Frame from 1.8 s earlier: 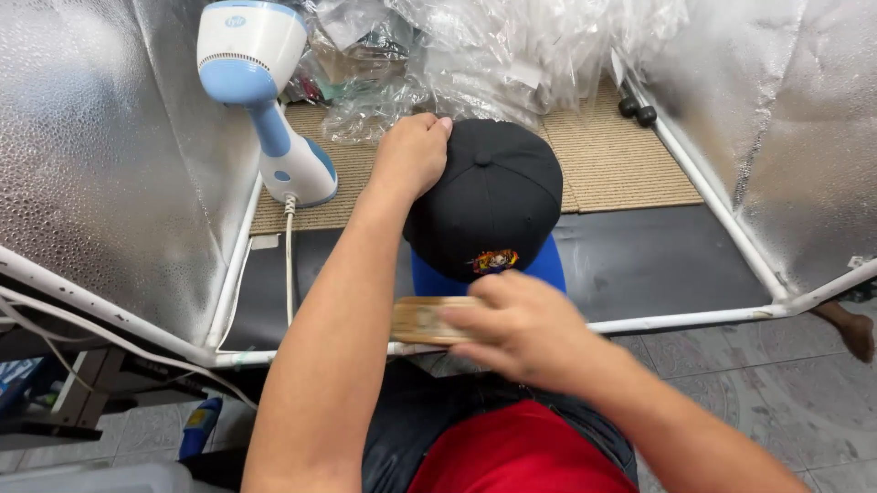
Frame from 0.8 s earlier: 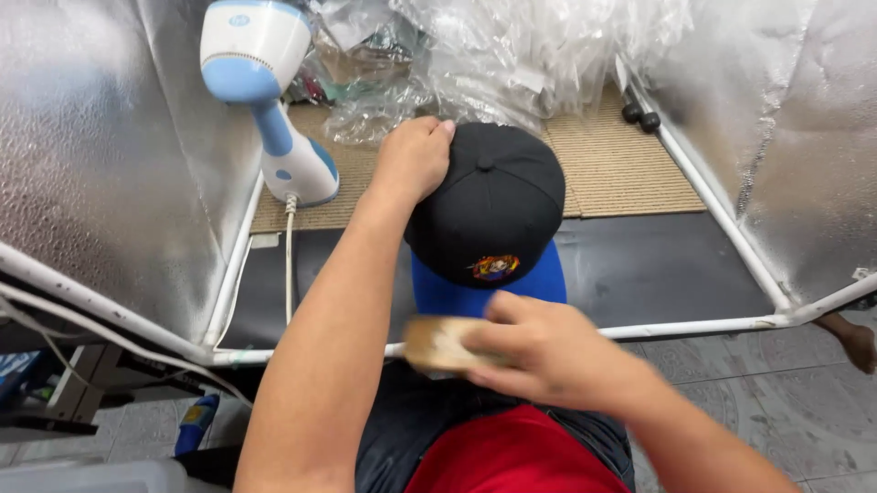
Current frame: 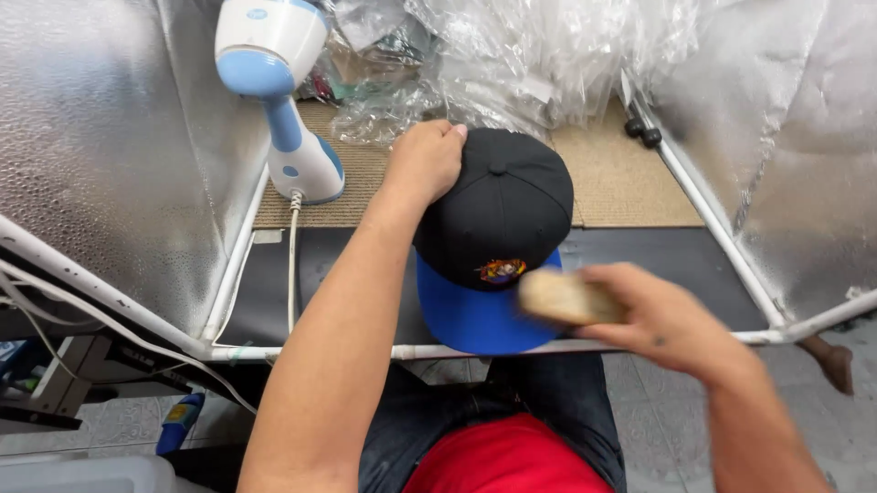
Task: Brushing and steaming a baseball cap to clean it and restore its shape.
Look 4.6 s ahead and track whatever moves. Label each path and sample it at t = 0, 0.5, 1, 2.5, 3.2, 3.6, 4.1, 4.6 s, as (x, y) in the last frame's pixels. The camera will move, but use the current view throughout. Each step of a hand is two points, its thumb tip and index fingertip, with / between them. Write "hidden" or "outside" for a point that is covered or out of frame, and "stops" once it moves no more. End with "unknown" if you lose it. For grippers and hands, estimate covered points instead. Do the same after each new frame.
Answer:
wooden bristle brush: (573, 297) (549, 287) (593, 178) (578, 149) (586, 171) (541, 178) (625, 189) (629, 174)
left hand: (459, 126)/(454, 159) (459, 124)/(452, 161) (459, 125)/(443, 161) (501, 236)/(473, 192) (498, 240)/(470, 194) (502, 242)/(473, 194) (501, 249)/(471, 198) (421, 217)/(387, 179)
right hand: (586, 336)/(582, 276) (578, 289)/(551, 264) (590, 217)/(610, 157) (589, 162)/(600, 143) (598, 167)/(600, 156) (557, 198)/(565, 167) (620, 183)/(614, 200) (588, 200)/(580, 203)

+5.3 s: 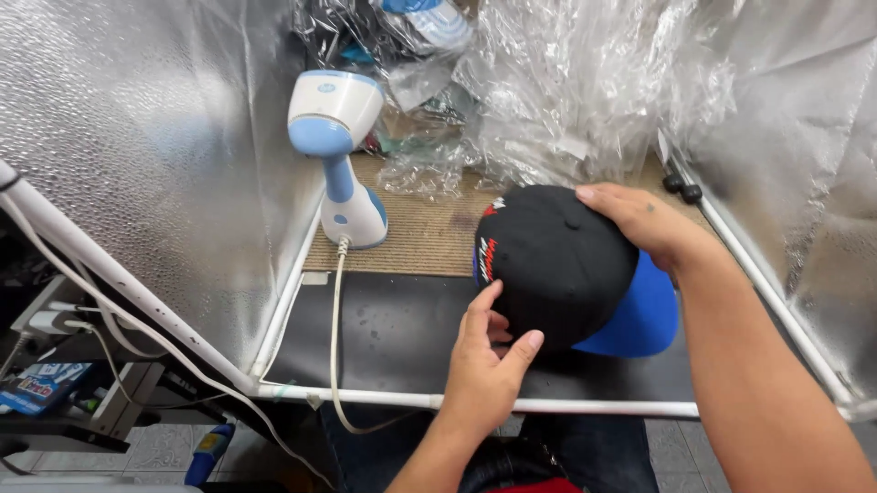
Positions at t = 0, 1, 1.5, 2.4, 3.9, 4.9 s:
black cap with blue brim: (567, 270) (561, 278) (555, 282) stops
white and blue handheld steamer: (337, 167) (399, 161) (431, 169) (400, 170) (407, 194) (380, 226)
left hand: (534, 338)/(499, 285) (447, 171)/(426, 126) (471, 190)/(464, 166) (427, 191)/(425, 167) (452, 193)/(437, 184) (402, 246)/(392, 238)

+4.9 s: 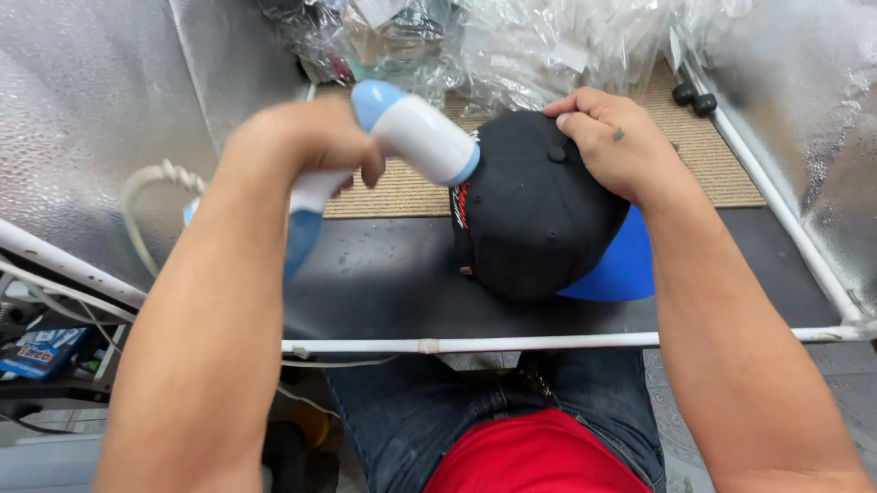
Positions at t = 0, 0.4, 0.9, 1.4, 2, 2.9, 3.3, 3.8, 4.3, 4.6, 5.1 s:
black cap with blue brim: (545, 210) (547, 212) (546, 211) (544, 211) (545, 210) (566, 243) (567, 251) (556, 213) (553, 213) stops
white and blue handheld steamer: (343, 162) (360, 213) (362, 213) (366, 196) (367, 109) (417, 164) (434, 162) (332, 173) (341, 159) (371, 85) (377, 81)
left hand: (371, 183)/(360, 175) (402, 207)/(389, 201) (403, 205)/(393, 205) (403, 195)/(396, 193) (397, 129)/(397, 113) (501, 148)/(509, 157) (516, 148)/(533, 159) (399, 168)/(400, 150) (412, 154)/(400, 143) (425, 87)/(414, 80) (424, 76)/(413, 76)
right hand: (568, 120)/(545, 122) (561, 119)/(542, 117) (560, 120)/(539, 120) (558, 120)/(540, 122) (556, 117)/(542, 114) (558, 115)/(526, 120) (570, 122)/(533, 126) (550, 123)/(529, 117) stops

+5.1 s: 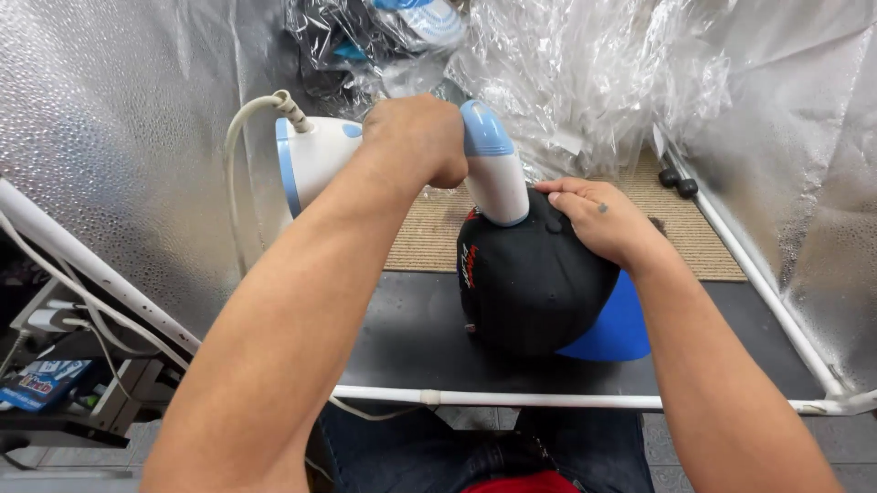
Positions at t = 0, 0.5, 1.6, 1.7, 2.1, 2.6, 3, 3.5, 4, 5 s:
black cap with blue brim: (547, 275) (547, 273) (555, 277) (564, 272) (566, 274) (562, 275) (563, 273) (562, 276) stops
white and blue handheld steamer: (401, 157) (391, 165) (350, 321) (360, 300) (367, 283) (394, 316) (430, 314) (429, 308) (426, 286) (389, 246)
left hand: (442, 156)/(432, 155) (428, 167)/(422, 160) (401, 313)/(370, 294) (403, 285)/(380, 272) (394, 277)/(376, 246) (452, 274)/(423, 266) (447, 261)/(438, 300) (446, 259)/(441, 295) (442, 240)/(437, 276) (454, 240)/(415, 205)
right hand: (552, 202)/(530, 196) (539, 202)/(531, 192) (576, 178)/(560, 197) (590, 184)/(595, 193) (592, 196)/(606, 178) (544, 182)/(558, 179) (545, 183)/(560, 177) (547, 186)/(559, 181) (544, 185)/(556, 180) (541, 189)/(549, 178)

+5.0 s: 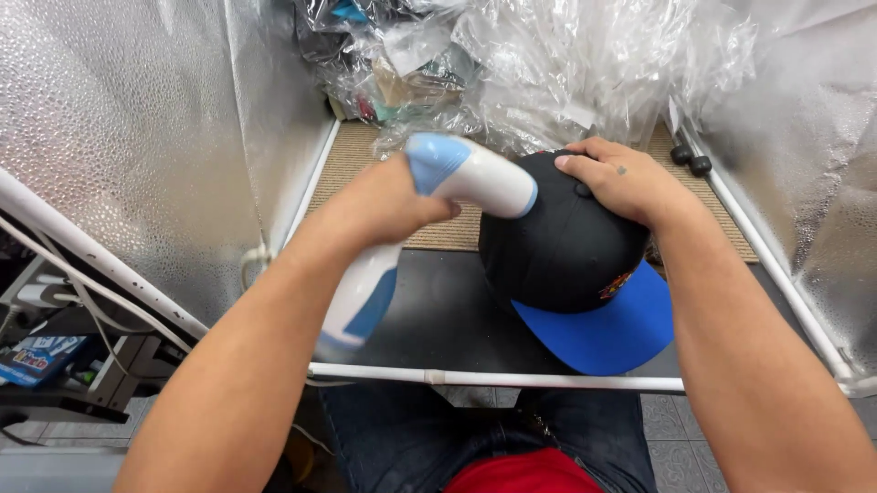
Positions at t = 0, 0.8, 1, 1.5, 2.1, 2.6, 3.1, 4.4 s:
white and blue handheld steamer: (397, 222) (399, 175) (430, 156) (418, 177) (405, 270) (394, 256) (408, 255) (389, 224)
left hand: (467, 216)/(424, 179) (471, 201)/(433, 153) (501, 176)/(462, 133) (494, 189)/(448, 145) (433, 269)/(431, 266) (422, 253)/(413, 256) (428, 251)/(424, 253) (451, 228)/(416, 192)

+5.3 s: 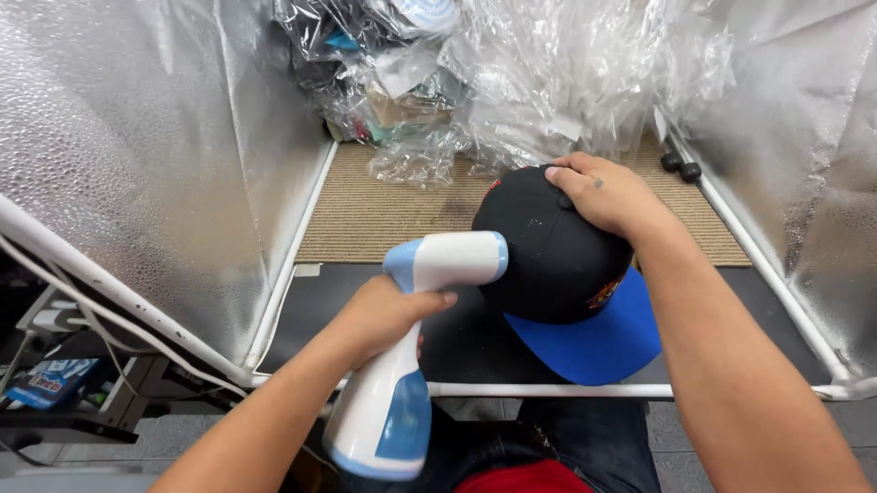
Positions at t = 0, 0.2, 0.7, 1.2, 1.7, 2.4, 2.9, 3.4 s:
black cap with blue brim: (563, 270) (557, 267) (559, 272) (566, 270) (544, 273) (537, 266) (528, 267) (528, 282)
white and blue handheld steamer: (400, 329) (390, 283) (410, 233) (441, 307) (434, 275) (419, 232) (412, 226) (447, 221)
left hand: (454, 300)/(424, 301) (454, 255)/(415, 232) (484, 222)/(439, 198) (492, 284)/(465, 259) (484, 251)/(461, 228) (467, 212)/(441, 177) (484, 216)/(469, 192) (504, 201)/(504, 214)
right hand: (551, 172)/(553, 166) (557, 167)/(556, 163) (566, 169)/(554, 162) (617, 186)/(596, 208) (640, 243)/(619, 247) (589, 304)/(609, 283) (548, 165)/(536, 165) (553, 169)/(537, 170)

